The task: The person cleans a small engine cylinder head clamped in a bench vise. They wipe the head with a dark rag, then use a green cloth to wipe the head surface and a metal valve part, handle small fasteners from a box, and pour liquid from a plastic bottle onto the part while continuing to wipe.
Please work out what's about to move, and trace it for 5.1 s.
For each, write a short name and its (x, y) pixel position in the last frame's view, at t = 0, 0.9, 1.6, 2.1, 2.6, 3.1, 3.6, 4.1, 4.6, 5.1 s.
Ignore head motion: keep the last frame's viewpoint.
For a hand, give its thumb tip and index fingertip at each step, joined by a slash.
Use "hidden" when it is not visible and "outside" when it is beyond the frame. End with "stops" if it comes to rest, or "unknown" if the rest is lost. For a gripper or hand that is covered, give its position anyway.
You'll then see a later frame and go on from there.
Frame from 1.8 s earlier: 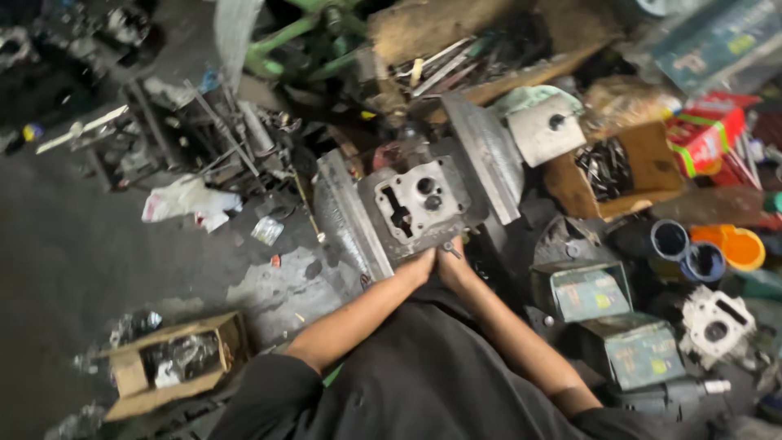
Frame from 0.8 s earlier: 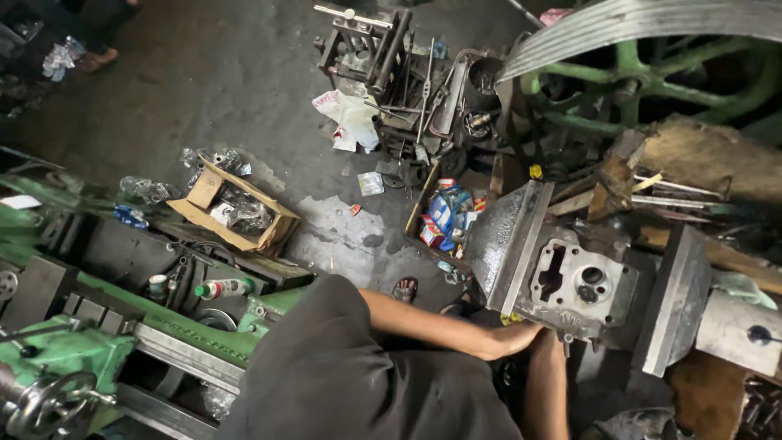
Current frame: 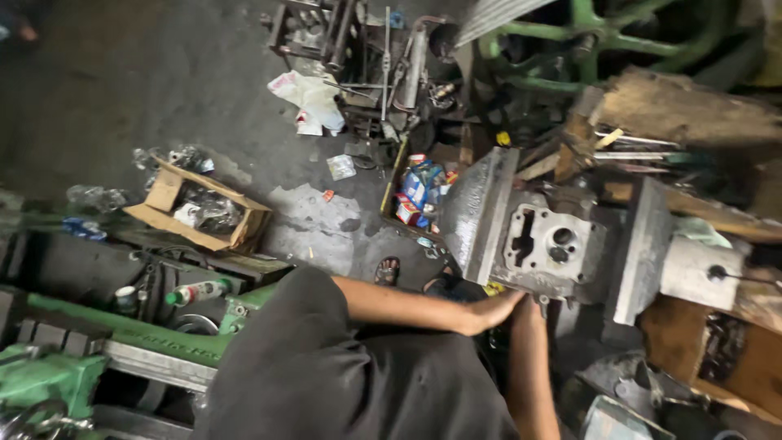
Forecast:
left hand: (526, 282)/(535, 289) (519, 281)/(521, 278) (519, 284)/(521, 276) (522, 282)/(526, 282) (530, 279)/(530, 287) (525, 277)/(525, 280) (516, 280)/(507, 278) (519, 282)/(525, 286) (525, 274)/(516, 274) (524, 275)/(514, 273)
right hand: (539, 261)/(526, 245) (547, 270)/(541, 257) (545, 268)/(540, 260) (539, 276)/(534, 267) (544, 282)/(533, 267) (542, 282)/(524, 266) (536, 273)/(522, 261) (526, 273)/(521, 267) (542, 282)/(535, 268) (535, 280)/(521, 266)

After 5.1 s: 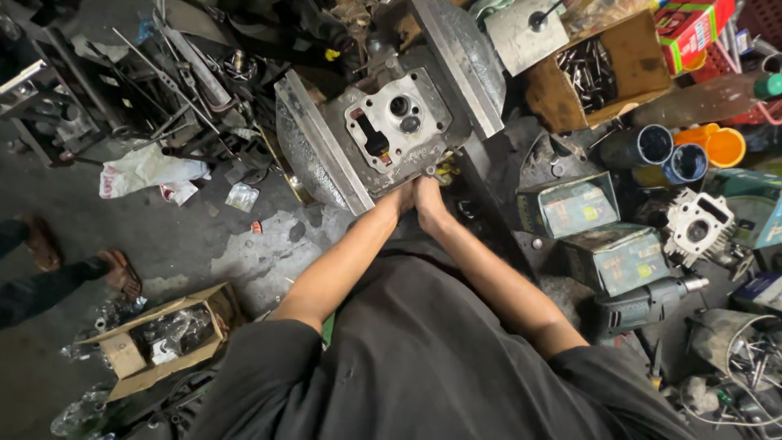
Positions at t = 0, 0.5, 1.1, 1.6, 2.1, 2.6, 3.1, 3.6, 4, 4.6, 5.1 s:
long thin metal tool: hidden hidden hidden hidden hidden hidden hidden (398, 188) (462, 176) (600, 152) (604, 127)
left hand: (418, 151)/(415, 156) (411, 158)/(414, 159) (412, 163)/(424, 161) (414, 156)/(422, 157) (416, 162)/(419, 163) (409, 163)/(410, 162) (370, 203)/(381, 199) (361, 222)/(366, 214) (355, 234)/(363, 229) (374, 210)/(381, 212) (436, 236)/(442, 238)
right hand: (426, 148)/(410, 147) (421, 147)/(406, 144) (425, 140)/(415, 135) (424, 150)/(415, 144) (421, 149)/(413, 142) (418, 145)/(407, 143) (426, 223)/(432, 204) (403, 224)/(408, 222) (417, 255)/(422, 254) (572, 158)/(602, 148) (606, 122)/(641, 114)

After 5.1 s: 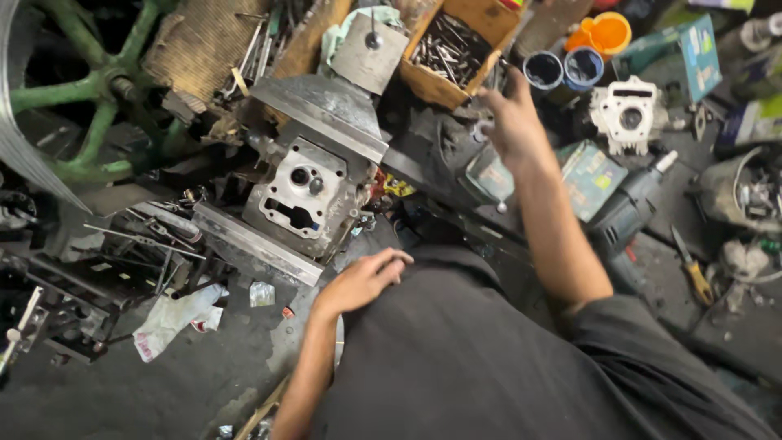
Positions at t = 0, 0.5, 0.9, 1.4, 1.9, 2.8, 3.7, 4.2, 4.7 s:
dark gray rag: (453, 138) (453, 138) (453, 138) (453, 138) (437, 129) (491, 266) (441, 186) (428, 214) (432, 256)
steel engine valve: (315, 186) (316, 178) (315, 174) (266, 161) (298, 261) (459, 302) (431, 204) (441, 201) (451, 198)
left hand: (399, 264)/(409, 260) (308, 187)/(304, 176) (314, 191)/(307, 158) (259, 174)/(257, 139) (288, 271)/(301, 249) (423, 314)/(435, 288) (430, 221)/(414, 204) (428, 214)/(415, 200) (431, 219)/(421, 191)
right hand: (482, 90)/(511, 62) (379, 166)/(355, 180) (380, 161)/(359, 171) (379, 165)/(362, 172) (416, 179)/(430, 151) (479, 254)/(466, 236) (458, 179)/(439, 165) (456, 179)/(433, 175) (455, 202)/(432, 198)

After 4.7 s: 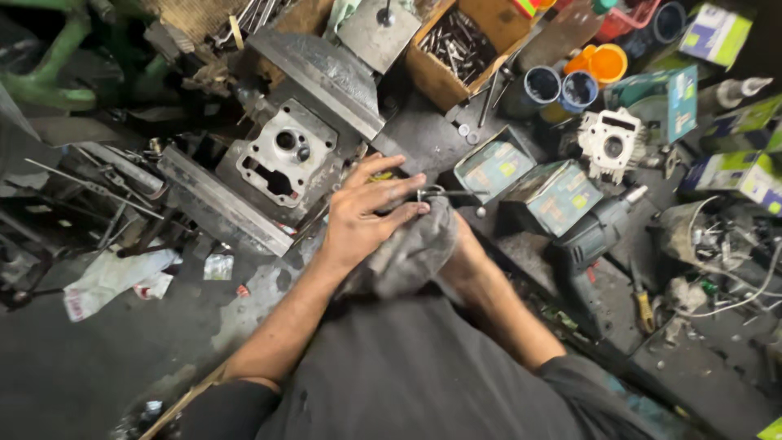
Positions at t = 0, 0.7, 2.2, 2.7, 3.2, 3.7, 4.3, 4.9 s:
dark gray rag: (409, 251) (565, 181) (421, 201) (429, 179) (406, 170) (407, 165) (423, 166) (460, 165)
steel engine valve: (440, 193) (450, 251) (405, 194) (402, 208) (401, 186) (406, 190) (415, 188) (374, 72)
left hand: (420, 208)/(417, 177) (442, 267)/(452, 250) (402, 216)/(393, 223) (409, 242)/(414, 253) (407, 209)/(402, 211) (407, 219)/(423, 220) (427, 209)/(422, 214) (391, 86)/(397, 69)
right hand: (443, 198)/(421, 192) (621, 158)/(600, 157) (413, 195)/(413, 194) (472, 165)/(438, 153) (414, 211)/(422, 181) (425, 185)/(423, 171) (430, 200)/(433, 185) (469, 202)/(463, 164)

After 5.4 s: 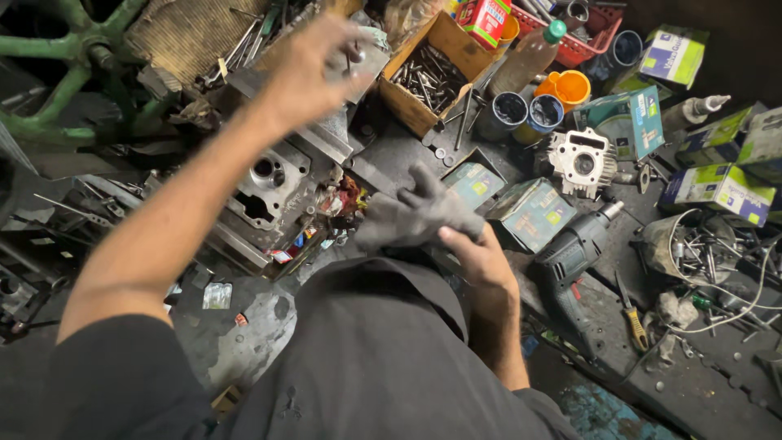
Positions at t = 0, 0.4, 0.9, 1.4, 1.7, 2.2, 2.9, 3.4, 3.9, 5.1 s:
dark gray rag: (415, 218) (371, 265) (279, 180) (286, 160) (283, 177) (311, 209) (315, 209) (262, 173) (259, 176) (330, 155)
left hand: (373, 90)/(371, 52) (344, 259)/(347, 244) (182, 191)/(179, 188) (189, 191)/(188, 188) (191, 188)/(187, 187) (191, 190)/(186, 189) (192, 190)/(186, 189) (188, 191)/(183, 188) (190, 190)/(187, 190) (196, 191)/(196, 187)
right hand: (442, 239)/(425, 214) (416, 280)/(413, 269) (299, 213)/(284, 179) (294, 177)/(280, 155) (304, 183)/(265, 188) (319, 209)/(330, 205) (274, 191)/(283, 184) (285, 193)/(270, 175) (268, 197)/(267, 182) (284, 186)/(289, 181)

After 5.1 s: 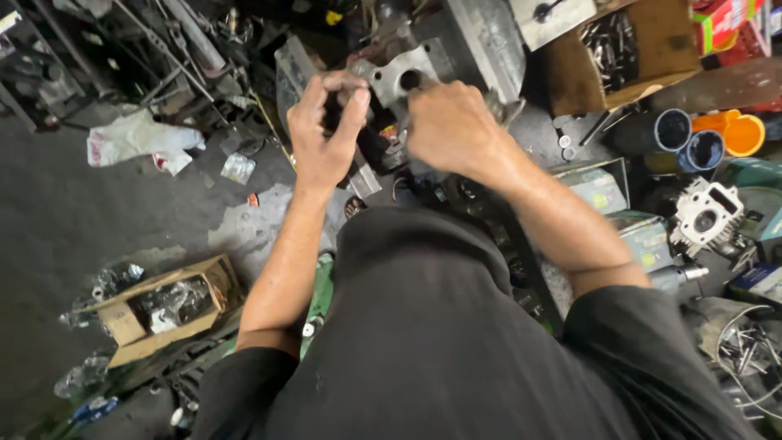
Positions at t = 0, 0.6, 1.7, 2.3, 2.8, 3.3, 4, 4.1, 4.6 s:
dark gray rag: (495, 110) (467, 220) (439, 134) (496, 116) (495, 79) (499, 93) (475, 86) (456, 93) (460, 202)
left hand: (361, 93)/(358, 88) (444, 226)/(441, 208) (339, 130)/(334, 129) (335, 125)/(333, 121) (300, 88)/(275, 75) (303, 96)/(275, 78) (302, 100)/(277, 70) (301, 101)/(274, 73) (277, 205)/(230, 185)
right hand: (430, 122)/(432, 116) (495, 220)/(496, 209) (452, 153)/(445, 143) (524, 109)/(511, 102) (505, 78)/(508, 76) (522, 79)/(527, 79) (478, 104)/(476, 79) (453, 115)/(456, 108) (462, 146)/(471, 145)

